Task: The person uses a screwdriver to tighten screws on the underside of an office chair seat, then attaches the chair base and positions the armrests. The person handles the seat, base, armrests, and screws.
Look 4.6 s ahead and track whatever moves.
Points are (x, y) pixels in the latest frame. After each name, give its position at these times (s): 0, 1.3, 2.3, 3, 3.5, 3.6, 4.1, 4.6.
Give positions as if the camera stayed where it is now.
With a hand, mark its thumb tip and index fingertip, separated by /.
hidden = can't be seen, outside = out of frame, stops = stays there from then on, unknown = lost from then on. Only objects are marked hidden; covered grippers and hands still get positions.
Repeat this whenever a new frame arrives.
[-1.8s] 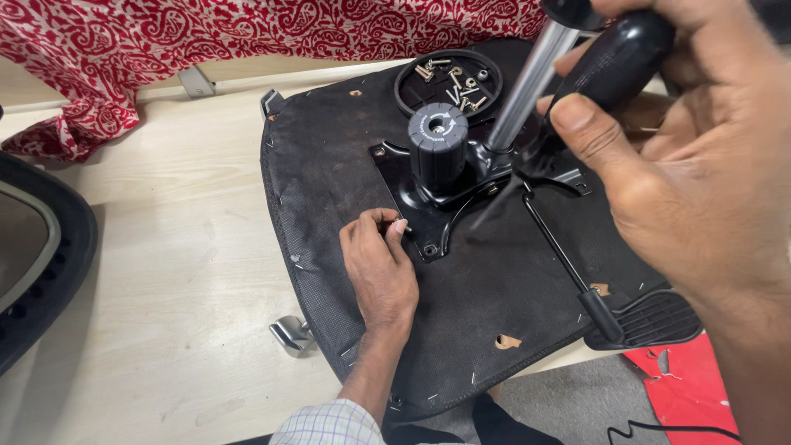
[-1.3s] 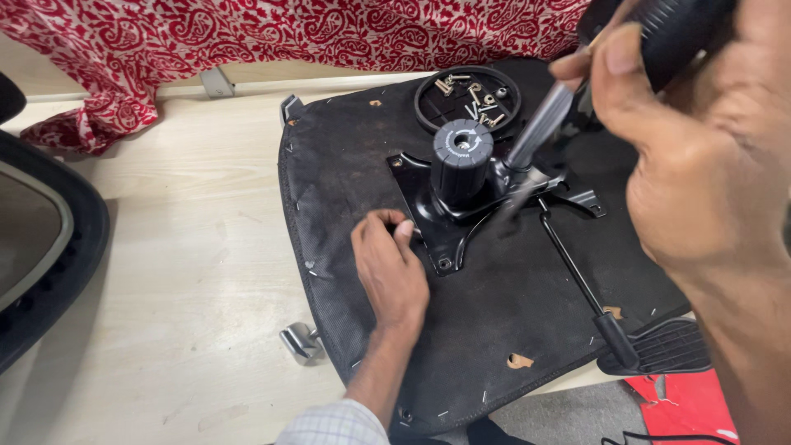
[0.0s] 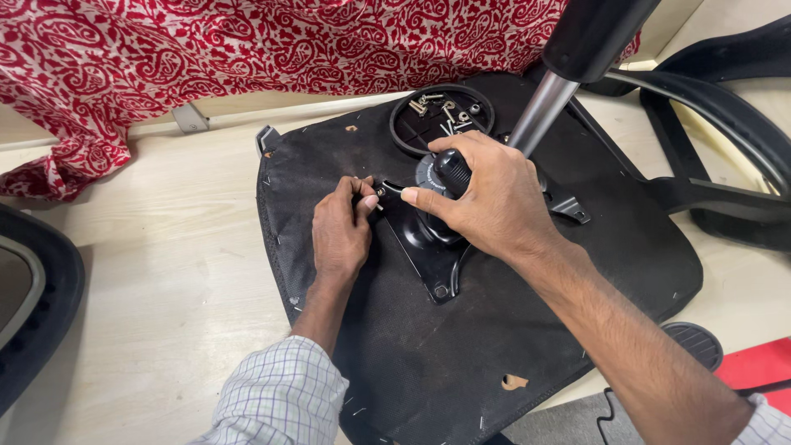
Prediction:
black-handled screwdriver: (457, 177) (464, 200) (442, 189) (453, 192) (459, 199) (457, 197) (459, 199) (462, 203)
small metal screw: (377, 205) (364, 193) (364, 192) (357, 193) (357, 192) (357, 192) (381, 189) (380, 188)
left hand: (375, 194)/(371, 201) (374, 195)/(364, 192) (372, 192)/(362, 195) (365, 192)/(360, 193) (366, 189)/(361, 190) (365, 187)/(360, 188) (382, 187)/(375, 178) (380, 187)/(381, 176)
right hand: (404, 199)/(434, 151) (419, 215)/(438, 148) (407, 210)/(424, 147) (417, 213)/(430, 150) (415, 217)/(428, 146) (414, 219)/(429, 147) (418, 220)/(434, 150) (420, 223)/(435, 148)

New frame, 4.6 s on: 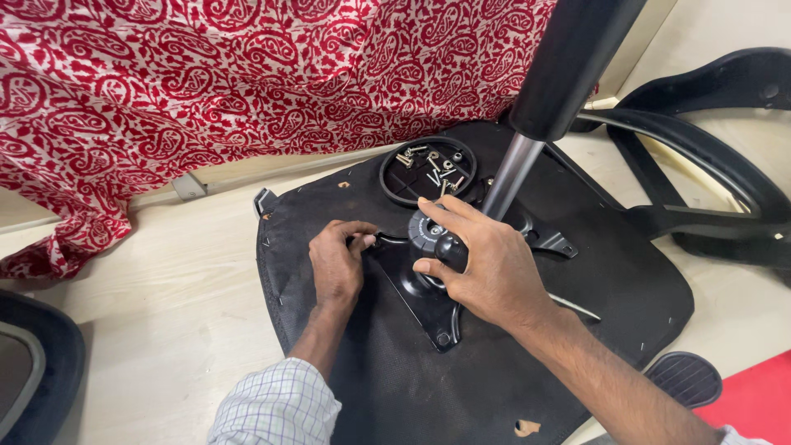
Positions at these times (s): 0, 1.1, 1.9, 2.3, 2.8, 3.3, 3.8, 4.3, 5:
black-handled screwdriver: (454, 252) (447, 261) (436, 115) (391, 105) (371, 165) (378, 152) (375, 151) (375, 155) (362, 149)
left hand: (373, 236)/(373, 225) (376, 245)/(366, 235) (374, 244)/(364, 223) (371, 246)/(362, 238) (371, 249)/(364, 241) (372, 250)/(367, 243) (373, 251)/(367, 242) (372, 251)/(366, 241) (367, 247)/(365, 234)
right hand: (415, 274)/(424, 202) (410, 281)/(419, 211) (387, 83)/(403, 41) (396, 143)/(398, 51) (357, 160)/(373, 110) (368, 134)/(382, 88) (358, 132)/(374, 57) (363, 121)/(376, 67) (338, 109)/(333, 57)

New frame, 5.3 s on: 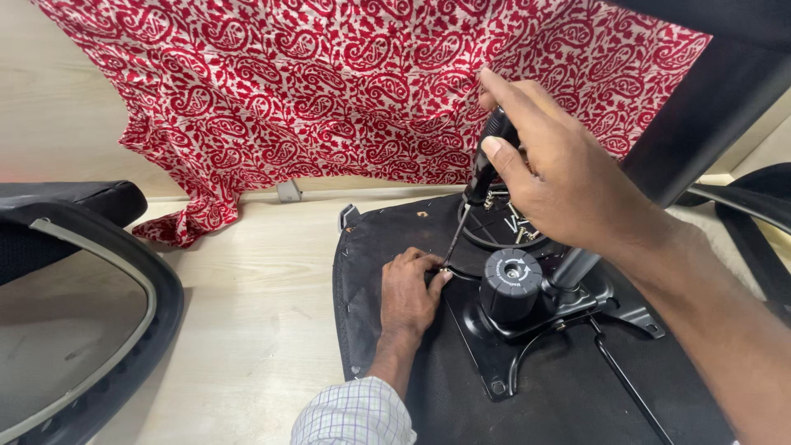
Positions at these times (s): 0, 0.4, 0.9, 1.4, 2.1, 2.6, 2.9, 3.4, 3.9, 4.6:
right hand: (486, 145)/(480, 72) (471, 142)/(471, 86) (475, 119)/(471, 74) (483, 112)/(473, 75) (467, 115)/(476, 91) (485, 123)/(472, 81) (488, 125)/(477, 83) (478, 124)/(466, 81) (457, 130)/(472, 93) (486, 121)/(480, 75)

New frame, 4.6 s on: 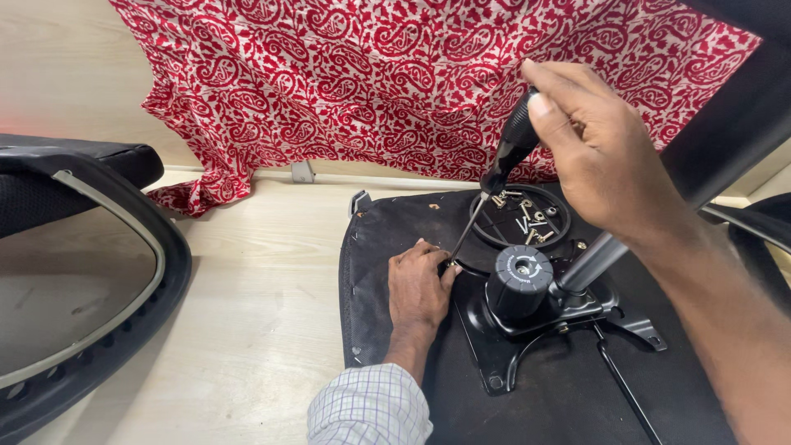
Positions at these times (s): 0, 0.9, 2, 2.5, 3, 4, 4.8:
right hand: (516, 111)/(514, 63) (508, 113)/(506, 68) (501, 122)/(508, 85) (520, 116)/(519, 77) (531, 113)/(524, 73) (518, 128)/(526, 95) (511, 125)/(523, 93)

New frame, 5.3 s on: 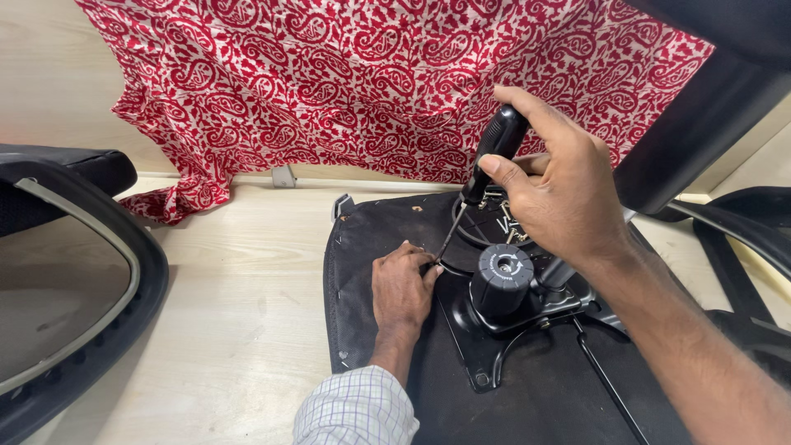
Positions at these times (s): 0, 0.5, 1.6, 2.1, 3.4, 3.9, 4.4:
black-handled screwdriver: (477, 183) (474, 182) (490, 179) stops
small metal screw: (438, 265) (438, 266) (436, 264) (441, 271) (457, 266) (458, 262) (454, 257)
left hand: (441, 273)/(434, 261) (442, 273)/(435, 261) (441, 271)/(433, 258) (446, 279)/(430, 248) (531, 341)/(462, 267) (516, 347)/(460, 266) (540, 337)/(471, 260)
right hand: (487, 157)/(494, 93) (478, 159)/(486, 91) (501, 129)/(501, 101) (510, 140)/(514, 106) (509, 147)/(506, 103) stops

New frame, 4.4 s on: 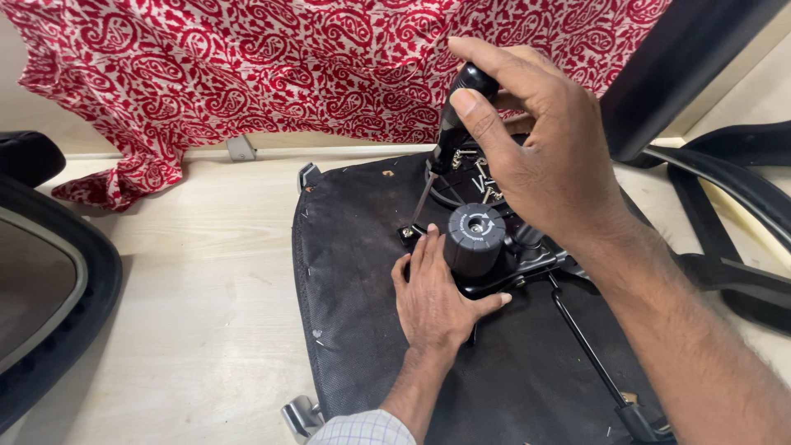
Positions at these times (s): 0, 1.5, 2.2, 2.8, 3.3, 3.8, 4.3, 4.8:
left hand: (513, 305)/(439, 231) (399, 258)/(400, 229) stops
right hand: (458, 100)/(452, 52) (470, 84)/(466, 35) (463, 90)/(460, 53) (445, 88)/(455, 48) (433, 90)/(428, 37) (448, 85)/(459, 31) (437, 96)/(455, 38) (454, 85)/(467, 50)

